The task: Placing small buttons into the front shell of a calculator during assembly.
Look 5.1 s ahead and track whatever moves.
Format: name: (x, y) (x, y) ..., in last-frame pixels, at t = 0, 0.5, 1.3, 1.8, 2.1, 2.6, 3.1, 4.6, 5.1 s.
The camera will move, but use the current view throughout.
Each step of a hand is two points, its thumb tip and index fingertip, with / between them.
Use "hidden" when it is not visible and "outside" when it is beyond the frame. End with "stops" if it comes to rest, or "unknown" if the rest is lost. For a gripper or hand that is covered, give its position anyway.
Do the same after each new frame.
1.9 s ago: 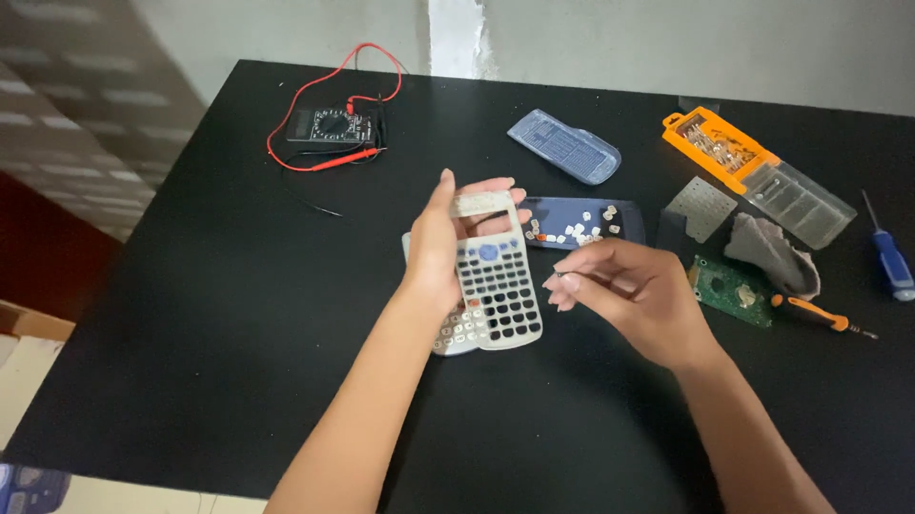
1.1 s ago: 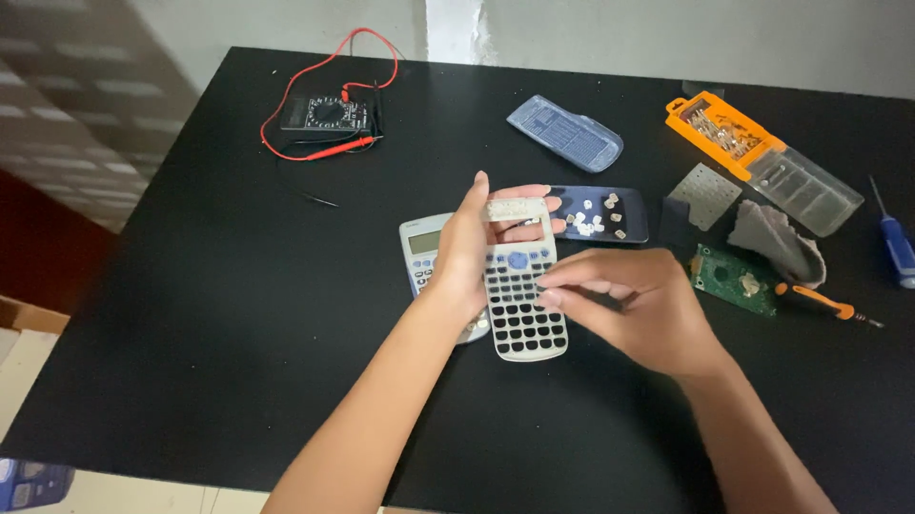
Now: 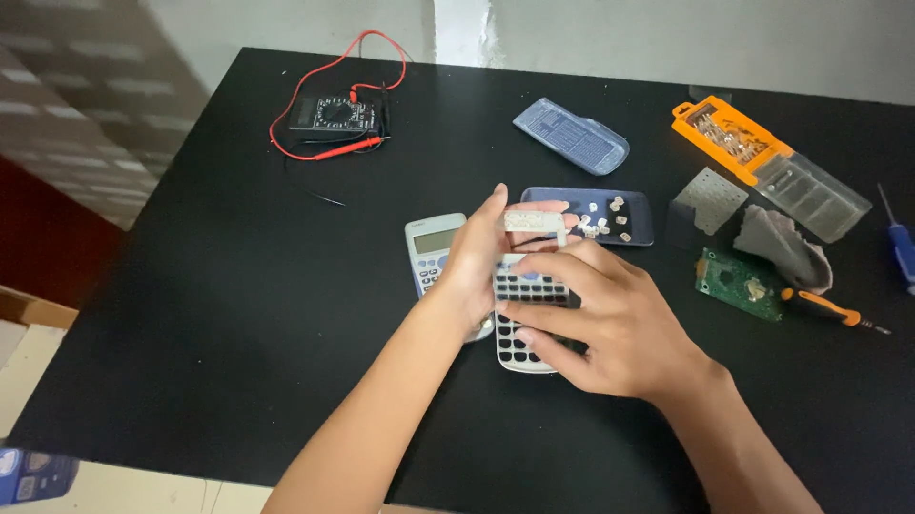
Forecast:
white calculator front shell: (532, 291) (503, 262) (485, 238) (450, 227) stops
blue calculator back cover with dark patch: (588, 216) (588, 216) (588, 216) (588, 217) (589, 218) (609, 216) (597, 225) (592, 192) (590, 200)
small orange button: hidden hidden hidden (528, 214) (528, 214) (542, 214) (533, 214) (520, 246) (520, 246)
small white button: hidden hidden hidden hidden hidden hidden (579, 289) (562, 336) (562, 336)
left hand: (503, 186)/(560, 207) (453, 159)/(522, 169) (419, 147)/(495, 147) (398, 155)/(457, 150) stops
right hand: (524, 326)/(507, 309) (577, 255)/(577, 251) (529, 307)/(515, 294) (638, 240)/(661, 202) (615, 252)/(631, 181) (646, 263)/(656, 187) (652, 260)/(638, 205) (643, 208)/(653, 172) (647, 271)/(635, 262)

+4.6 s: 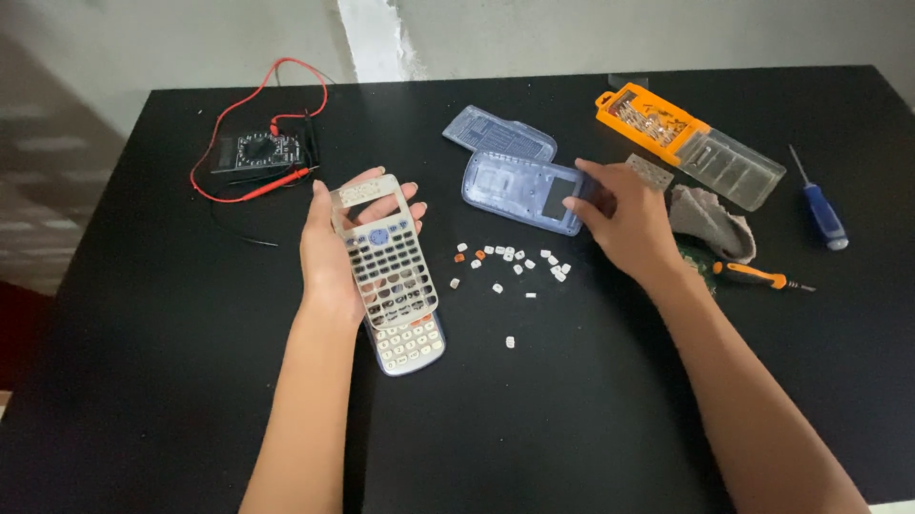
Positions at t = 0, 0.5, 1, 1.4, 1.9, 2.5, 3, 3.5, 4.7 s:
left hand: (314, 186)/(379, 173) (316, 187)/(382, 175) (325, 189)/(390, 175) (330, 183)/(395, 176) (333, 186)/(398, 178) (337, 184)/(401, 177) (334, 182)/(400, 174) stops
right hand: (573, 202)/(578, 165) (582, 265)/(570, 257) (573, 273)/(564, 278) (568, 273)/(562, 275) (571, 273)/(570, 279) (573, 258)/(570, 264) (564, 288)/(556, 285) (562, 258)/(555, 255) (562, 265)/(554, 262)

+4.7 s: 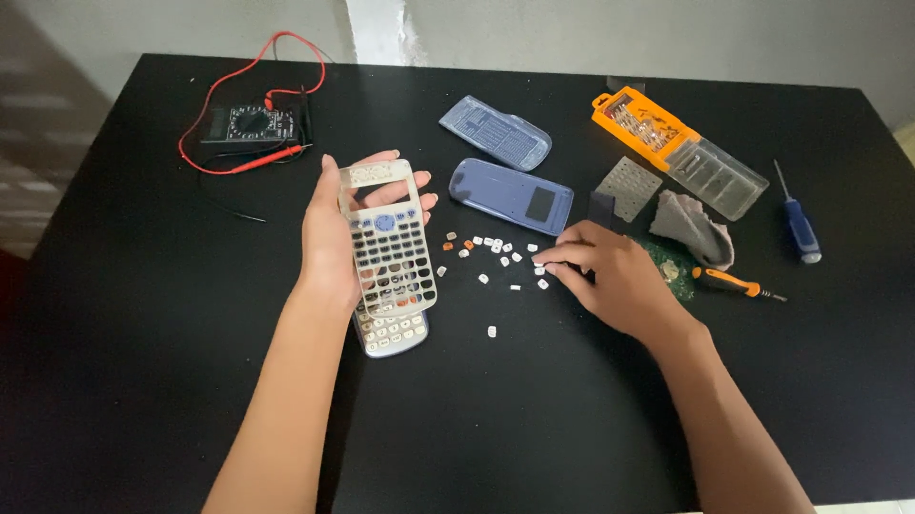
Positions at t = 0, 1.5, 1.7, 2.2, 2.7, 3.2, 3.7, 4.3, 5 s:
small white button: (492, 331) (492, 331) (492, 331) (492, 331) (492, 331) (493, 332) (495, 305) stops
small white button: (442, 271) (442, 271) (442, 271) (442, 271) (442, 271) (442, 271) (442, 271) (461, 289) (460, 287)
left hand: (325, 158)/(394, 154) (322, 159)/(393, 154) (323, 160)/(393, 153) (322, 160)/(393, 153) (318, 157)/(390, 150) (324, 158)/(395, 152) (317, 155)/(388, 149) (317, 155)/(388, 147) (306, 154)/(378, 142)
right hand: (549, 261)/(541, 258) (538, 249)/(539, 247) (537, 250)/(540, 249) (524, 255)/(526, 255) (528, 245)/(529, 248) (498, 331)/(498, 331) (497, 288)/(494, 288) (468, 290)/(469, 287) (470, 275)/(466, 270)

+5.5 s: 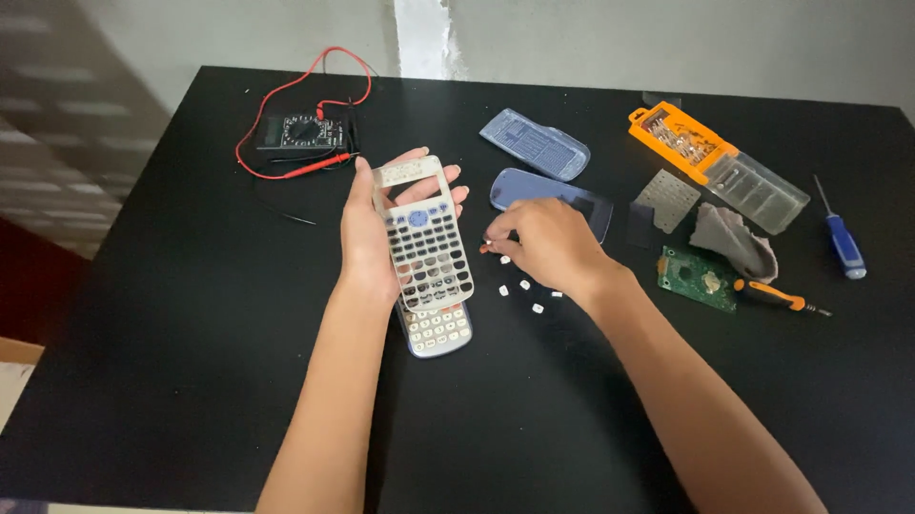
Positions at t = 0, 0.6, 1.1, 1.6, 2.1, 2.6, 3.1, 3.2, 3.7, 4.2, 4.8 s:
white calculator front shell: (423, 234) (418, 235) (409, 239) (363, 271) (386, 230) (398, 219) (389, 222) (394, 222) (464, 235) (487, 244) (397, 219)
small orange button: (512, 252) (512, 252) (512, 252) (512, 252) (512, 252) (512, 252) (507, 250) (511, 244) (549, 238) (542, 246) (551, 247)
small white button: (488, 240) (567, 314) stops
left hand: (361, 161)/(426, 152) (357, 165)/(420, 158) (340, 169)/(404, 158) (277, 212)/(347, 191) (323, 169)/(375, 150) (334, 154)/(393, 141) (323, 163)/(379, 146) (328, 163)/(385, 146) (404, 168)/(460, 153) (435, 173)/(486, 159) (333, 158)/(385, 136)
right hand: (498, 243)/(490, 242) (575, 312)/(567, 308) (574, 301)/(562, 296) (585, 294)/(570, 288) (583, 288)/(571, 286) (590, 283)/(577, 275) (512, 254)/(510, 253) (514, 250)/(511, 246) (552, 242)/(552, 228) (541, 248)/(533, 232) (553, 247)/(560, 238)

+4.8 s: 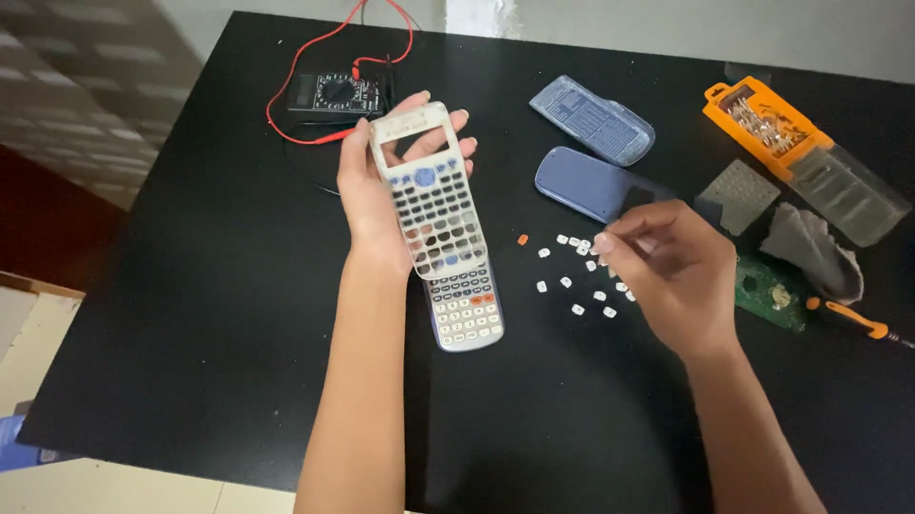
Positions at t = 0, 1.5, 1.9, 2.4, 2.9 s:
white calculator front shell: (429, 193) (544, 235) (535, 228) (421, 179) (408, 182)
small orange button: (599, 240) (526, 276) (518, 270) (413, 221) (403, 223)
left hand: (364, 121)/(423, 98) (499, 154)/(558, 149) (487, 148)/(545, 139) (346, 121)/(398, 89) (340, 130)/(390, 99)
right hand: (601, 238)/(609, 228) (537, 276)/(523, 259) (539, 275)/(523, 264) (549, 246)/(544, 228) (530, 247)/(527, 239)

